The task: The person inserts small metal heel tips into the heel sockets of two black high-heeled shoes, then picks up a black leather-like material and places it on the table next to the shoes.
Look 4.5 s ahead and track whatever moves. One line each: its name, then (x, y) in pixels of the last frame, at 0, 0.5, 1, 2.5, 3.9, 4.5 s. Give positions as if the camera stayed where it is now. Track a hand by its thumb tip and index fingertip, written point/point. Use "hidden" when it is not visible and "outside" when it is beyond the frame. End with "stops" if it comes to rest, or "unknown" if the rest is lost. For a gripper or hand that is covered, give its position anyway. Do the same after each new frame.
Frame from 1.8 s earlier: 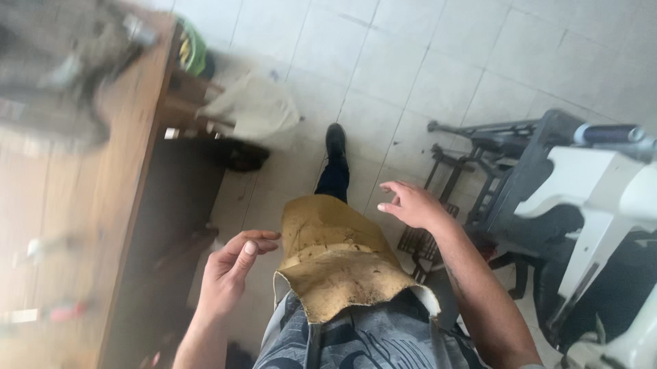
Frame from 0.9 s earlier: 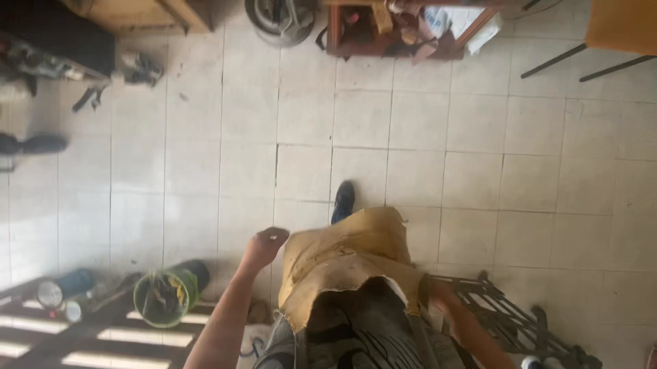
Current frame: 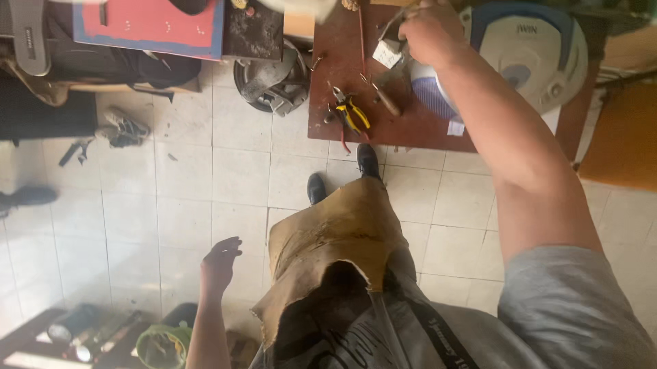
left hand: (235, 251)/(245, 246) (315, 240)/(315, 240) (343, 179)/(341, 176) outside outside outside
right hand: (419, 48)/(413, 53) (406, 30)/(409, 44) (405, 28)/(411, 30) outside outside outside

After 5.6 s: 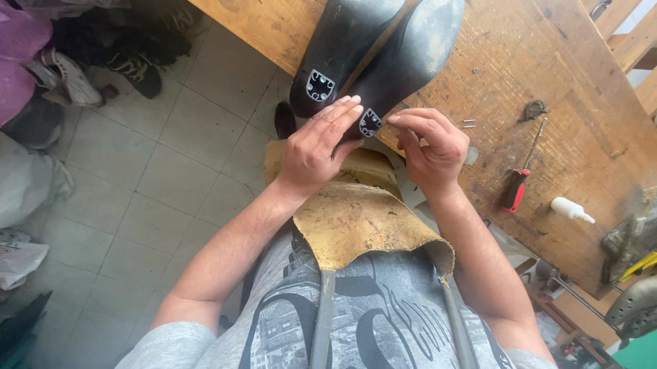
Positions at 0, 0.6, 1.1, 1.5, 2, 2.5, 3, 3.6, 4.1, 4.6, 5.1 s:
small metal nail: (383, 122) (377, 122) (378, 127) (378, 126) (384, 123) hidden hidden (374, 118) (370, 133) stops
right hand: (391, 121)/(392, 119) (386, 128)/(382, 121) (382, 130)/(379, 127) (385, 130)/(380, 128) (387, 117)/(389, 114) (372, 118)/(368, 115) (374, 118)/(370, 115) (376, 116)/(378, 112) (374, 131)/(376, 128) (368, 136)/(366, 134) (366, 137)/(365, 133)

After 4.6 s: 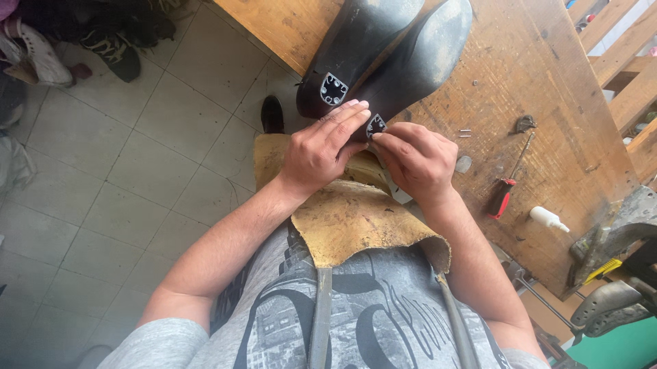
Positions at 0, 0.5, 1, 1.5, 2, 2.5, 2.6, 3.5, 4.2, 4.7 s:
black high-heeled shoe: (416, 65) (416, 64) (420, 65) (429, 72) stops
dark heel tip with pins: (525, 123) (525, 123) (525, 123) (525, 123) (525, 123) (523, 121) (517, 138) (487, 184) (434, 198) (437, 197)
left hand: (372, 144)/(370, 112) (372, 145)/(371, 111) (376, 147)/(374, 112) (376, 148)/(383, 121) (439, 167)/(452, 150) (490, 169)/(501, 155) (517, 172)/(537, 150) (505, 185)/(515, 180) (439, 203)/(431, 193) (438, 194)/(428, 209)
right hand: (376, 140)/(374, 138) (375, 140)/(373, 137) (395, 137)/(397, 133) (508, 112)/(506, 115) (516, 144)/(516, 144) (531, 135)/(533, 134) (527, 149)/(534, 144) (491, 188)/(497, 179) (448, 203)/(447, 201) (448, 197)/(449, 196)

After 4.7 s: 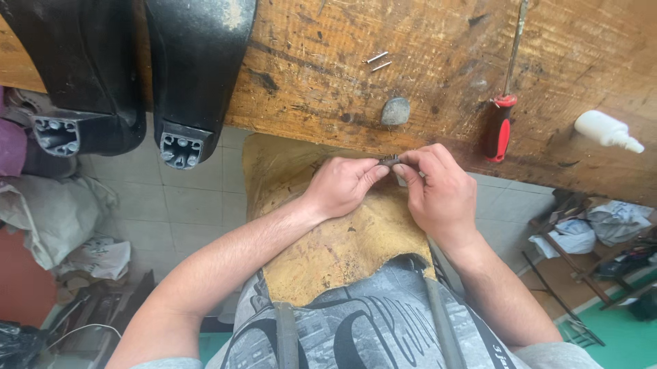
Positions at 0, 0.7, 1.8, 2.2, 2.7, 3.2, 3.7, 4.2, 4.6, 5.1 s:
dark heel tip with pins: (390, 161) (393, 161) (399, 161) (398, 161) (393, 166) (386, 196) (417, 211) (350, 250) (248, 269) (240, 257)
left hand: (381, 164)/(379, 182) (381, 159)/(382, 183) (384, 160)/(369, 187) (385, 161)/(365, 185) (376, 163)/(362, 194) (377, 204)/(383, 187) (426, 225)/(433, 212) (348, 277)/(351, 273) (224, 309)/(224, 306) (96, 240)/(74, 232)
right hand: (399, 162)/(402, 159) (400, 154)/(400, 159) (405, 157)/(405, 158) (403, 157)/(405, 160) (398, 163)/(399, 165) (396, 202)/(397, 190) (436, 227)/(443, 211) (350, 267)/(361, 254) (248, 287)/(240, 281) (223, 285)/(222, 272)

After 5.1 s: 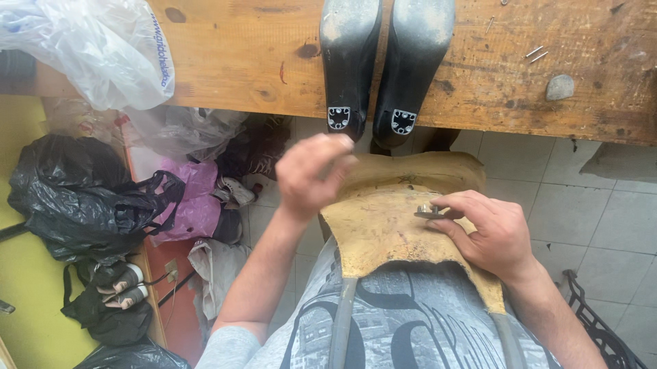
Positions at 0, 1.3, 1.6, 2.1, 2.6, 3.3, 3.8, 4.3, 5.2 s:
black high-heeled shoe: (348, 56) (292, 11) (293, 44) stops
dark heel tip with pins: (431, 213) hidden hidden hidden (602, 48) outside outside stops
grey heel tip: (560, 88) (560, 88) (560, 88) (560, 88) (560, 88) (560, 88) (558, 92) outside outside
left hand: (361, 163)/(357, 150) (382, 66)/(385, 40) (358, 16)/outside (478, 21)/(473, 27) (484, 19)/(470, 23) outside (595, 96)/(589, 61) outside (495, 122)/(487, 94)
right hand: (430, 218)/(432, 201) (544, 50)/(531, 44) (547, 45)/(555, 47) (569, 38)/(567, 42) unknown

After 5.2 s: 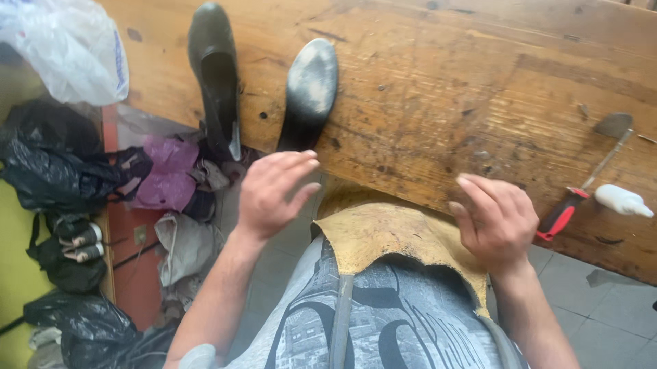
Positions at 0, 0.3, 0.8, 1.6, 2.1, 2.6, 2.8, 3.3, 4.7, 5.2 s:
black high-heeled shoe: (307, 108) (307, 108) (306, 101) (313, 109) (310, 138) (304, 128) (304, 130) (300, 131) (299, 119) (308, 117)
left hand: (326, 187)/(322, 165) (286, 179)/(268, 137) (283, 176)/(271, 134) (284, 180)/(265, 127) (297, 161)/(298, 154) (279, 144)/(286, 129) (278, 146)/(283, 129) (277, 146)/(280, 131) (281, 141)/(291, 128) (278, 138)/(278, 132)
right hand: (456, 201)/(464, 182) (320, 176)/(317, 145) (286, 110)/(295, 75) (286, 67)/(313, 33) (273, 81)/(286, 79) (289, 119)/(306, 84) (289, 136)/(303, 92) (284, 135)/(297, 92) (266, 113)/(288, 67) (289, 123)/(305, 84)

